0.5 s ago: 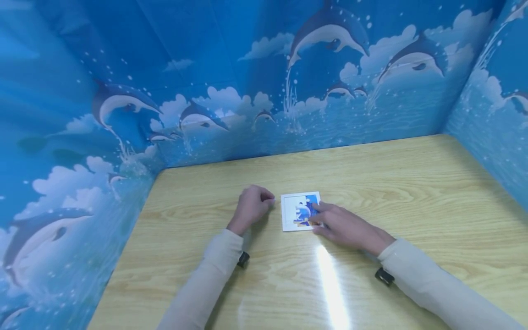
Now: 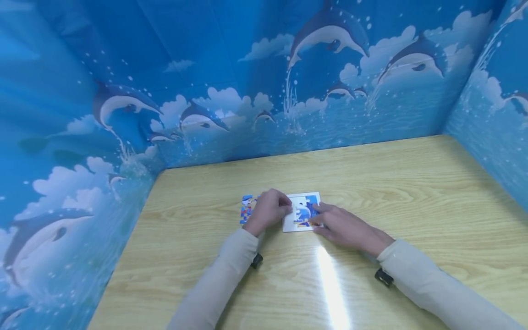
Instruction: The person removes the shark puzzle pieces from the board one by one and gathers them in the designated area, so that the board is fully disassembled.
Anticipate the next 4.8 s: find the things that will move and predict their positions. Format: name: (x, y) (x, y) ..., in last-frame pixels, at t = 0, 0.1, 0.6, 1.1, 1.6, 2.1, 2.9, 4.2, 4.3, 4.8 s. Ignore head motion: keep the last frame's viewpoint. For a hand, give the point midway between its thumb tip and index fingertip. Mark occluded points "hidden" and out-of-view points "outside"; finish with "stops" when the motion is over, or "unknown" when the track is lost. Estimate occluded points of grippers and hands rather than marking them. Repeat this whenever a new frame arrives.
light blue and white puzzle piece: (303, 213) (303, 213) (303, 213) (303, 213) (302, 211) (294, 210) (270, 210) (261, 211) stops
left hand: (291, 208) (292, 209) (295, 211) (296, 210) (297, 208) (288, 205) (263, 206) (255, 208) stops

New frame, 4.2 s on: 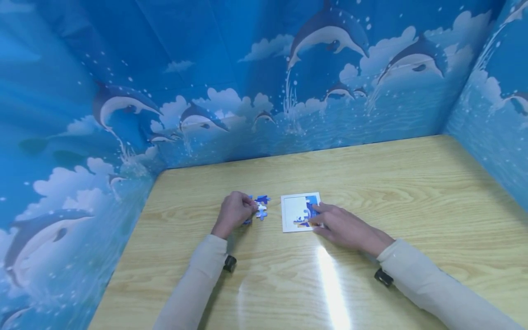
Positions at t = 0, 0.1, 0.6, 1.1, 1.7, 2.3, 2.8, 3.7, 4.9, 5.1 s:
blue, white and orange puzzle piece: (302, 223) (302, 223) (302, 223) (302, 223) (302, 223) (302, 223) (303, 222) (303, 221) (263, 221) (262, 223)
left hand: (255, 209) (255, 208) (257, 208) (272, 212) (290, 218) (298, 222) (298, 221) (295, 219) (257, 219) (256, 220)

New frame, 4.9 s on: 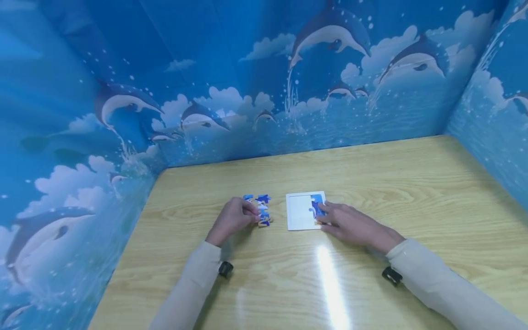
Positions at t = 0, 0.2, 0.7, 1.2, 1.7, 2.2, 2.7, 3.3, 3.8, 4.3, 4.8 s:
sky blue corner puzzle piece: (317, 198) (317, 198) (317, 198) (317, 198) (317, 198) (317, 198) (317, 198) (318, 200) (312, 199) (295, 197) (281, 197)
left hand: (258, 218) (257, 219) (257, 221) (260, 219) (281, 210) (301, 207) (312, 206) (314, 206) (309, 203) (291, 201) (278, 200)

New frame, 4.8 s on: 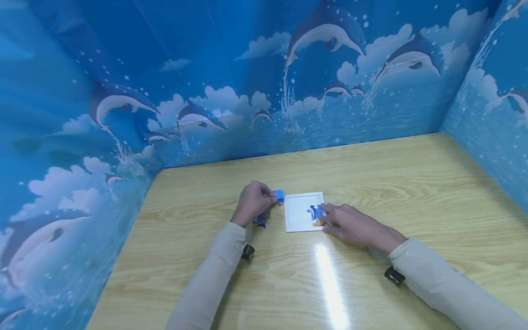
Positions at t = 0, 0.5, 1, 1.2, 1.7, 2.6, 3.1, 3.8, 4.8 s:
blue puzzle piece with dark markings: (316, 212) (316, 212) (316, 212) (316, 212) (316, 212) (316, 212) (317, 211) (316, 210) (302, 207)
left hand: (275, 200) (271, 201) (272, 200) (279, 201) (300, 207) (308, 213) (308, 211) (308, 211) (294, 208)

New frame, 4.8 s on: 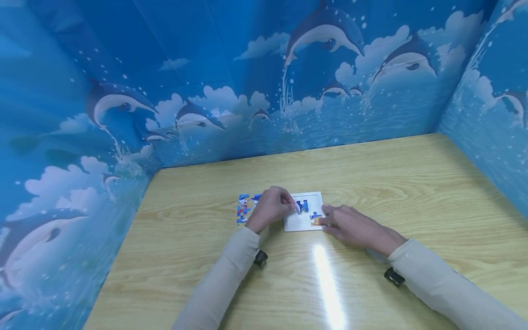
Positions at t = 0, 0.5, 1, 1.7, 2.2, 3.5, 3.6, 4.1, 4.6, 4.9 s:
blue puzzle piece with dark markings: (301, 206) (284, 206) (275, 209) stops
orange and blue corner puzzle piece: (316, 220) (316, 220) (316, 220) (316, 220) (316, 220) (316, 220) (316, 220) (316, 219) (304, 216) (291, 216)
left hand: (293, 208) (277, 208) (266, 209) (267, 212) (272, 210) (311, 219) (311, 219) (310, 217) (298, 214) (286, 213)

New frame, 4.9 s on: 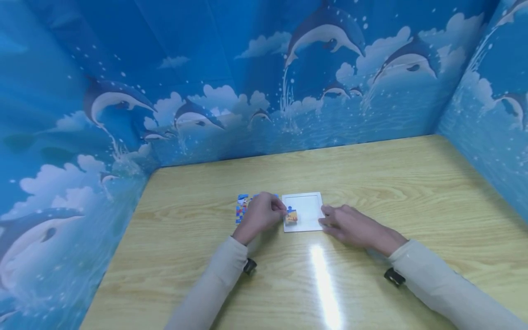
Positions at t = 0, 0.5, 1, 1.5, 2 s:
orange and blue corner puzzle piece: (291, 216) (277, 221) (274, 226) stops
left hand: (286, 214) (271, 218) (269, 223) stops

